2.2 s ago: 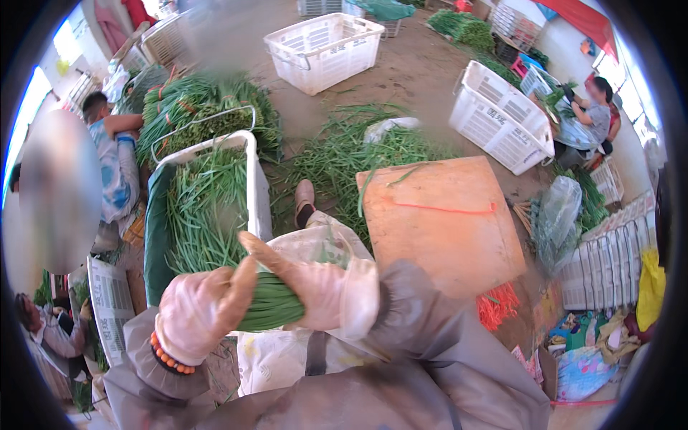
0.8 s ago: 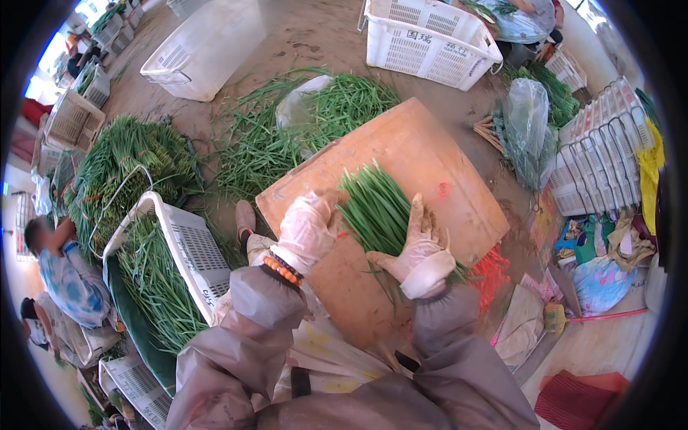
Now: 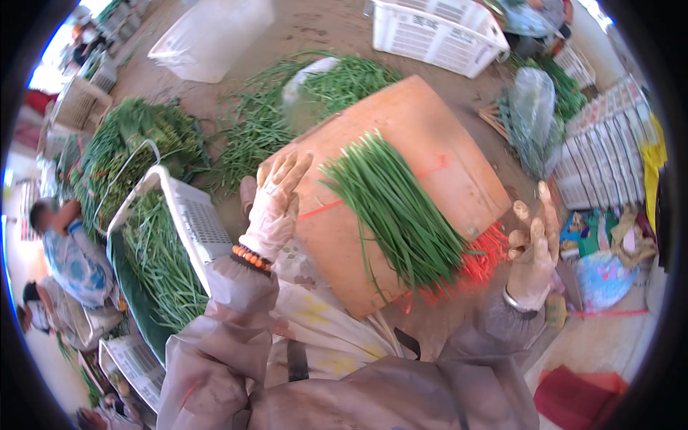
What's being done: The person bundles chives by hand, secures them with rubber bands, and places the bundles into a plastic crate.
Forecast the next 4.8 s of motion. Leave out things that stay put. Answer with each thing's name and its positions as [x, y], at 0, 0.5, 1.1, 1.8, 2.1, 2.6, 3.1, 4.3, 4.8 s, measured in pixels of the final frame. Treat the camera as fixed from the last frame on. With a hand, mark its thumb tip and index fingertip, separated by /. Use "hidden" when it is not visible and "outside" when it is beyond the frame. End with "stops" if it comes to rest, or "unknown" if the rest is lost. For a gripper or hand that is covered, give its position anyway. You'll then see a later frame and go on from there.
bunch of green chives: hidden hidden hidden [178, 329] [193, 310] [186, 300] [152, 285] [228, 345] [229, 357]
left hand: [291, 197]/[309, 161] [211, 342]/[200, 325] [224, 312]/[201, 333] [188, 335]/[192, 330] [208, 327]/[213, 323] [181, 326]/[188, 318] [231, 314]/[214, 303] [214, 334]/[242, 316] [212, 335]/[241, 318]
right hand: [546, 224]/[546, 196] [326, 236]/[319, 216] [262, 330]/[258, 328] [203, 324]/[211, 321] [204, 332]/[213, 333] [197, 312]/[201, 321] [178, 293]/[184, 313] [187, 267]/[183, 274] [174, 280]/[181, 290]

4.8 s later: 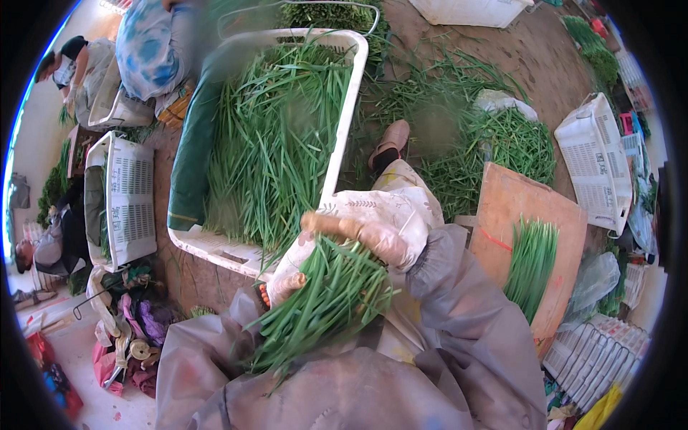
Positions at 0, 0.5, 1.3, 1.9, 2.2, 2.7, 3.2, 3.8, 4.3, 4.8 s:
bunch of green chives: [325, 301] [325, 177] [391, 155] [335, 223] [331, 228] [331, 229] [331, 228] [333, 232] [336, 231] [344, 243]
left hand: [303, 254]/[337, 255] [271, 135]/[315, 109] [352, 265]/[341, 216] [298, 292]/[296, 282] [293, 294]/[292, 283] [299, 293]/[298, 285] [296, 292]/[289, 299] [301, 291]/[300, 276] [301, 286]/[299, 263] [297, 287]/[297, 254]
right hand: [375, 193]/[338, 195] [308, 222]/[300, 182] [349, 210]/[364, 172] [432, 169]/[419, 163] [488, 138]/[489, 143] [426, 208]/[427, 200] [449, 166]/[459, 143] [395, 199]/[392, 199] [485, 167]/[511, 132] [404, 197]/[400, 191]

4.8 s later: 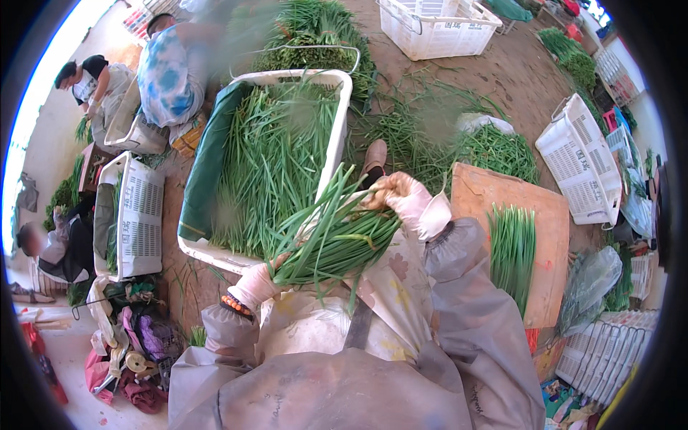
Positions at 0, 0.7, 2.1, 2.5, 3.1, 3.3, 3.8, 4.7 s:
bunch of green chives: [333, 239] [320, 242] [329, 235] [323, 230] [314, 232] [319, 235] stops
left hand: [292, 285]/[293, 256] [286, 288]/[285, 257] [283, 290]/[286, 287] [287, 289]/[279, 298] [290, 292]/[290, 288] [288, 293]/[291, 288] [287, 294]/[288, 294] [290, 292]/[291, 288]
right hand: [381, 193]/[377, 188] [330, 243]/[326, 233] [423, 148]/[412, 147] [464, 135]/[484, 120] [345, 226]/[347, 218] [367, 231]/[362, 227] [515, 153]/[509, 144] [444, 163]/[435, 152]

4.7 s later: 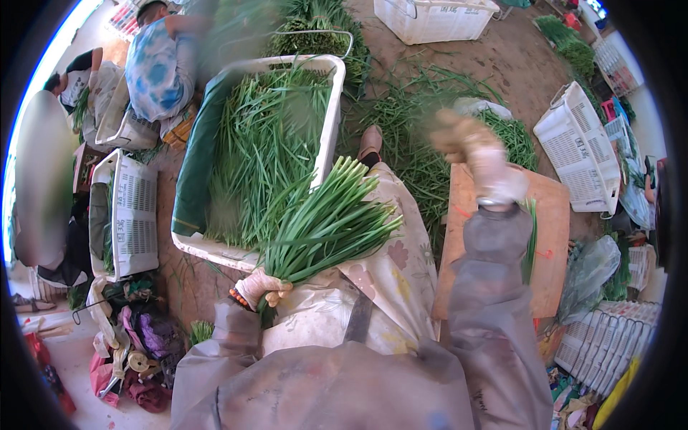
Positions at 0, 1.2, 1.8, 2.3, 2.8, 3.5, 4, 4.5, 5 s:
bunch of green chives: [320, 228] [324, 138] [323, 282] [331, 285] [316, 279] [312, 279] [319, 277] [308, 281] [320, 283]
left hand: [288, 285]/[289, 280] [231, 171]/[272, 102] [218, 318]/[257, 270] [301, 300]/[330, 265] [303, 290]/[329, 255] [296, 283]/[318, 246] [295, 302]/[323, 261] [303, 304]/[313, 248] [316, 313]/[328, 288]
right hand: [446, 151]/[435, 138] [320, 179]/[288, 188] [350, 209]/[297, 217] [332, 198]/[308, 223] [385, 244]/[367, 209] [353, 268]/[335, 253] [405, 183]/[402, 143] [322, 253]/[333, 232] [362, 204]/[364, 190]

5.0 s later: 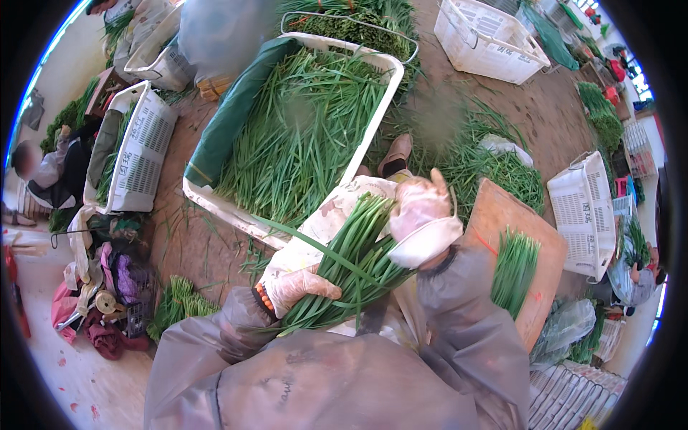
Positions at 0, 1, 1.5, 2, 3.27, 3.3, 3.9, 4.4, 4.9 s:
bunch of green chives: [346, 263] [346, 263] [349, 286] [371, 272] [361, 267] [362, 268] [344, 259] [345, 257] [362, 259]
long loose chive leaf: hidden hidden [343, 251] [353, 193] [418, 170] [426, 166] hidden hidden hidden
left hand: [336, 293]/[351, 271] [334, 292]/[354, 247] [356, 305]/[374, 273] [353, 310]/[369, 279] [351, 312]/[370, 286] [351, 312]/[368, 286] [329, 288]/[345, 244] [338, 287]/[353, 240] [347, 302]/[363, 273]
right hand: [399, 201]/[404, 189] [388, 220]/[381, 220] [372, 257]/[347, 227] [388, 191]/[377, 188] [415, 195]/[407, 195] [425, 187]/[416, 187] [410, 235]/[415, 205] [381, 246]/[376, 246] [453, 178]/[456, 158]

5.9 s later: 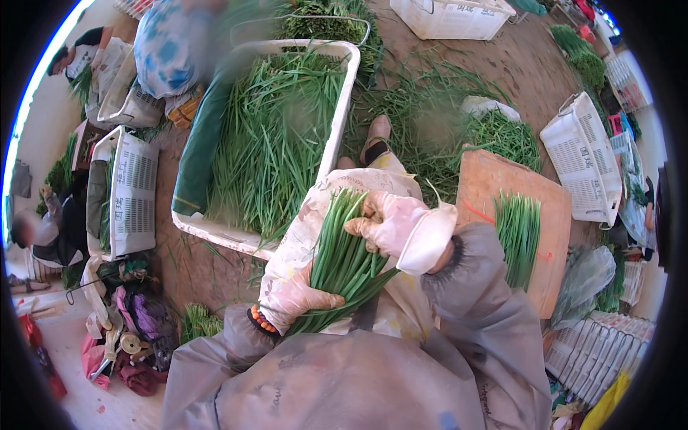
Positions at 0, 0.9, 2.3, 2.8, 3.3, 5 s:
bunch of green chives: [342, 260] [323, 254] [300, 239] [302, 225] [325, 196] [351, 244]
left hand: [343, 301]/[348, 259] [309, 287]/[323, 241] [306, 232]/[324, 238] [309, 214]/[324, 222] [315, 212]/[331, 219] [327, 241]/[332, 198]
right hand: [357, 220]/[364, 210] [376, 223]/[366, 195] [435, 205]/[418, 220] [428, 145]/[424, 152] [511, 94]/[522, 107] [391, 157]/[390, 141]

